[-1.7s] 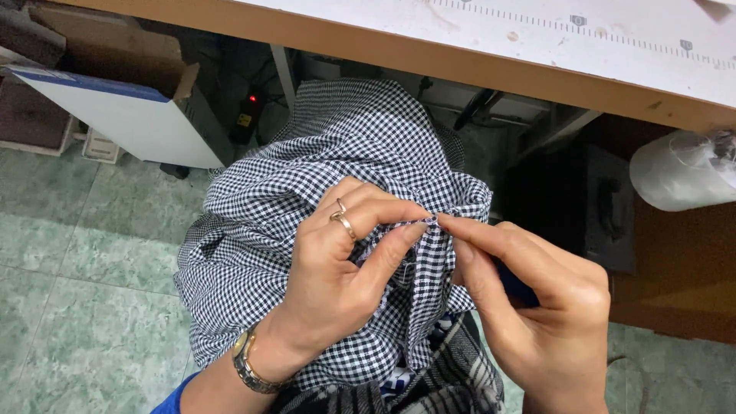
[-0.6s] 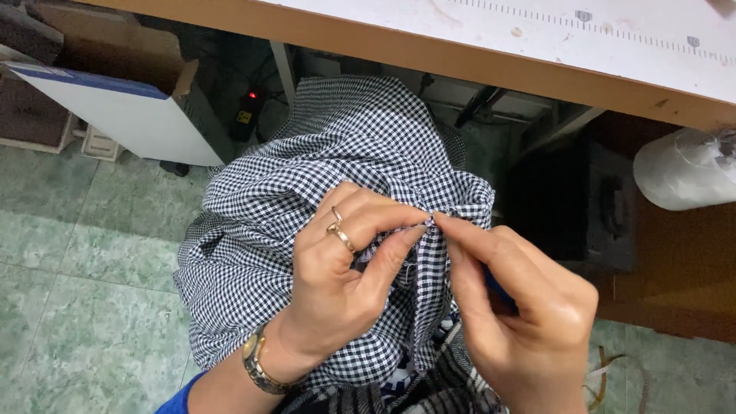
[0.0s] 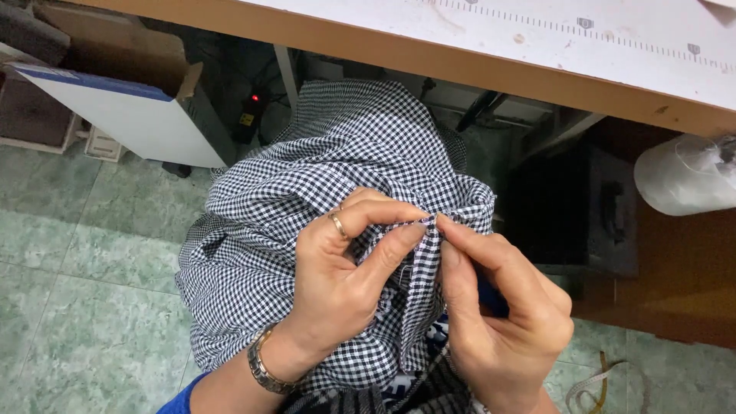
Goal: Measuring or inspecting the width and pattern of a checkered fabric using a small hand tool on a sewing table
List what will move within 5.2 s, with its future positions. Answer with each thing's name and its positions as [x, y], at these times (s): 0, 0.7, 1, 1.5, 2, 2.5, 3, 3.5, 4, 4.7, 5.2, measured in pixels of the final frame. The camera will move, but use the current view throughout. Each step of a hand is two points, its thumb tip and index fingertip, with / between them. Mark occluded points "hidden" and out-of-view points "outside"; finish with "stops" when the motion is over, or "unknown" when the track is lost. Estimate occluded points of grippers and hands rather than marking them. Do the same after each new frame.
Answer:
black-and-white checkered garment: [339, 230] [339, 231] [339, 231] [341, 232] [340, 234] [339, 240] [325, 241] stops
blue-handled seam ripper: [486, 290] [486, 288] [492, 287] [494, 282] [527, 250] [577, 235] [498, 249] [490, 238] [494, 220] [508, 291] [505, 290]
right hand: [451, 244]/[448, 223] [444, 243]/[446, 224] [457, 242]/[450, 224] [452, 243]/[450, 224] [479, 228]/[482, 206] [532, 210]/[527, 223] [452, 224]/[454, 220] [459, 222]/[460, 236] [505, 230]/[460, 209] [454, 252]/[435, 220] [450, 247]/[435, 219]

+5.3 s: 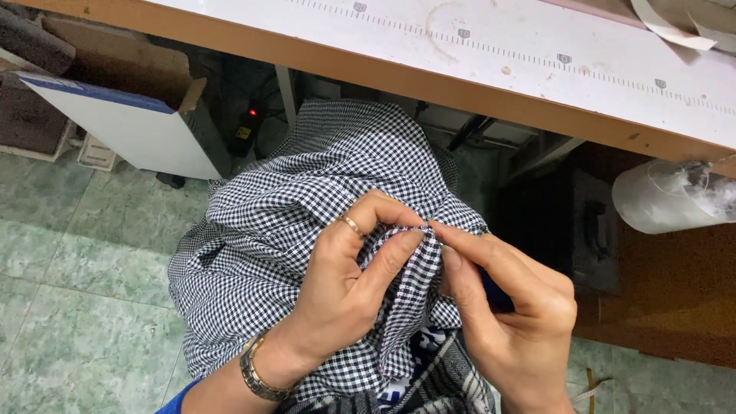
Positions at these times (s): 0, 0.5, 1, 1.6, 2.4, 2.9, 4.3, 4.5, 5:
blue-handled seam ripper: [495, 290] [489, 262] [545, 230] [489, 254] [475, 281] [506, 265] [483, 243] [480, 244] [467, 236]
left hand: [416, 233]/[419, 228] [420, 238]/[424, 233] [419, 241]/[422, 242] [425, 241]/[423, 240] [413, 240]/[422, 232] [417, 235]/[425, 235] [427, 238]/[419, 247] [424, 243]/[420, 249] [420, 241]/[413, 247]
right hand: [444, 250]/[433, 226] [446, 243]/[448, 237] [512, 213]/[503, 224] [447, 235]/[458, 251] [404, 274]/[449, 243] [455, 259]/[456, 256] [447, 241]/[451, 252] [443, 241]/[446, 252] [431, 230]/[431, 224]

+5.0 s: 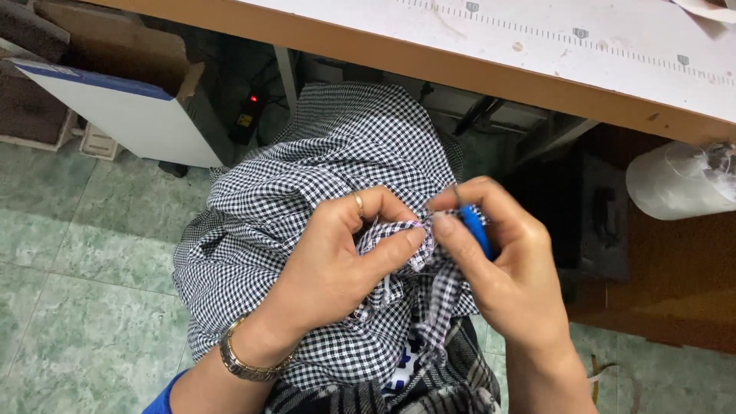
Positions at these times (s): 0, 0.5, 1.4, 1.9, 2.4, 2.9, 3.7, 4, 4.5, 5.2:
blue-handled seam ripper: [473, 225] [490, 291] [488, 287] [489, 286] [491, 283] [491, 284] [495, 283] [494, 283] hidden hidden
right hand: [435, 219]/[435, 212] [445, 249]/[430, 215] [445, 246]/[428, 216] [446, 244]/[428, 217] [448, 245]/[433, 218] [448, 245]/[432, 221] [449, 244]/[433, 221] [446, 250]/[435, 211] [441, 233]/[425, 226] [446, 225]/[422, 227]

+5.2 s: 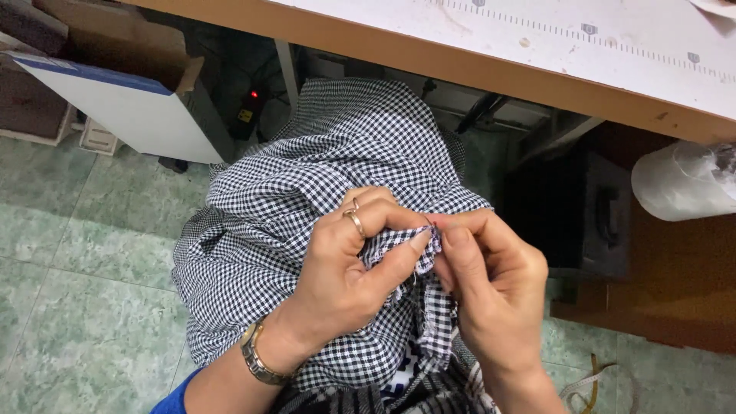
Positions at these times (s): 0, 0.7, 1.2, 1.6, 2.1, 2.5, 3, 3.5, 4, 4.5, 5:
blue-handled seam ripper: hidden hidden [517, 298] [513, 298] [510, 296] [509, 298] [506, 297] [504, 296] [502, 296] [500, 295] [481, 266]
left hand: [423, 239]/[424, 234] [425, 237]/[425, 235] [431, 238]/[430, 226] [430, 237]/[427, 229] [430, 236]/[421, 232] [431, 238]/[422, 235] [429, 238]/[420, 234] [427, 238]/[422, 234] [424, 234]/[422, 237] [421, 229]/[423, 231] [415, 218]/[413, 224]
right hand: [451, 226]/[426, 228] [461, 243]/[435, 217] [470, 247]/[452, 224] [466, 250]/[450, 224] [462, 246]/[445, 223] [461, 249]/[444, 225] [458, 248]/[442, 224] [459, 244]/[440, 227] [457, 245]/[441, 227] [454, 249]/[440, 227] [437, 256]/[427, 215]

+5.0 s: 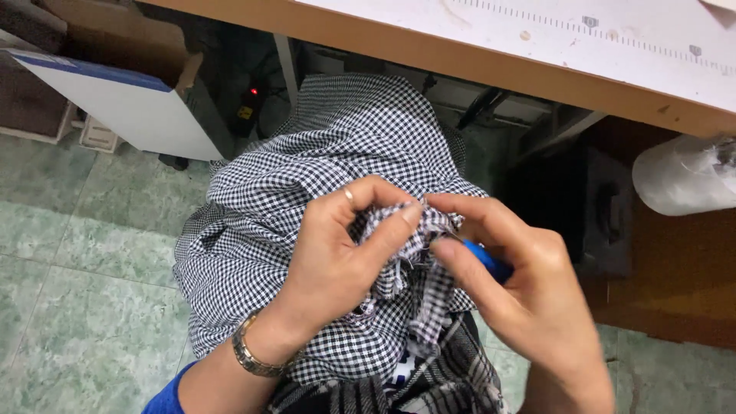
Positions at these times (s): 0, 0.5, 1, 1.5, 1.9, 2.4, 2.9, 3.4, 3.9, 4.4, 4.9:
black-and-white checkered garment: [337, 228] [346, 238] [346, 243] [344, 243] [344, 258] [334, 272] [338, 280] [328, 284] [330, 281] stops
blue-handled seam ripper: [481, 258] [535, 211] [534, 198] [576, 174] [567, 285] [551, 239] [556, 262] [532, 249] [517, 256] [517, 273] [513, 276]
left hand: [415, 210]/[414, 216] [407, 210]/[415, 215] [441, 257]/[423, 200] [422, 237]/[424, 225] [441, 258]/[435, 226] [444, 283]/[440, 268] [430, 273]/[415, 260] [408, 285]/[452, 250] [395, 257]/[436, 255] [430, 274]/[435, 232] [436, 274]/[411, 264]
right hand: [438, 248]/[427, 207] [495, 217]/[491, 220] [502, 191]/[514, 232] [522, 174]/[518, 155] [493, 254]/[493, 262] [500, 231]/[505, 250] [505, 243]/[511, 261] [502, 239]/[497, 258] [487, 247]/[483, 266] [481, 257]/[478, 275] [478, 259]/[480, 269]

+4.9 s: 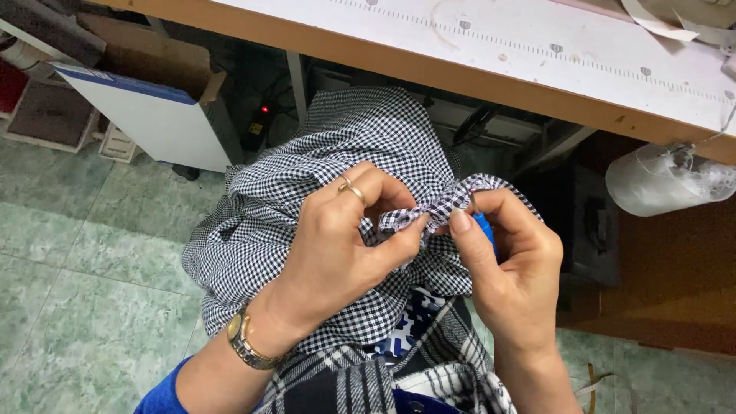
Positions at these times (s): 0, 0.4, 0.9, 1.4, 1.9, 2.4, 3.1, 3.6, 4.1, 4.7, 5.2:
black-and-white checkered garment: [343, 224] [342, 221] [352, 218] [373, 222] [379, 225] [374, 228] [385, 226] [387, 224] [387, 224] [389, 224] [379, 217]
blue-handled seam ripper: [483, 227] [497, 251] [539, 206] [546, 201] [531, 168] [486, 196] [483, 229] [526, 225] [531, 223] [534, 223] [504, 217]
left hand: [424, 220]/[405, 212] [423, 227]/[422, 216] [462, 278]/[465, 259] [410, 196]/[415, 194] [378, 137]/[393, 122] [388, 151]/[387, 135] [378, 152]/[380, 153] [376, 156]/[378, 156] [375, 158]/[381, 157] [376, 165]/[383, 162] [411, 175]/[412, 162]
right hand: [457, 213]/[459, 224] [448, 237]/[467, 181] [511, 206]/[503, 193] [521, 202]/[510, 190] [534, 173]/[529, 152] [450, 177]/[470, 213] [448, 212]/[460, 238] [494, 202]/[469, 210] [502, 200]/[472, 214] [509, 197]/[474, 212] [465, 199]/[463, 215]

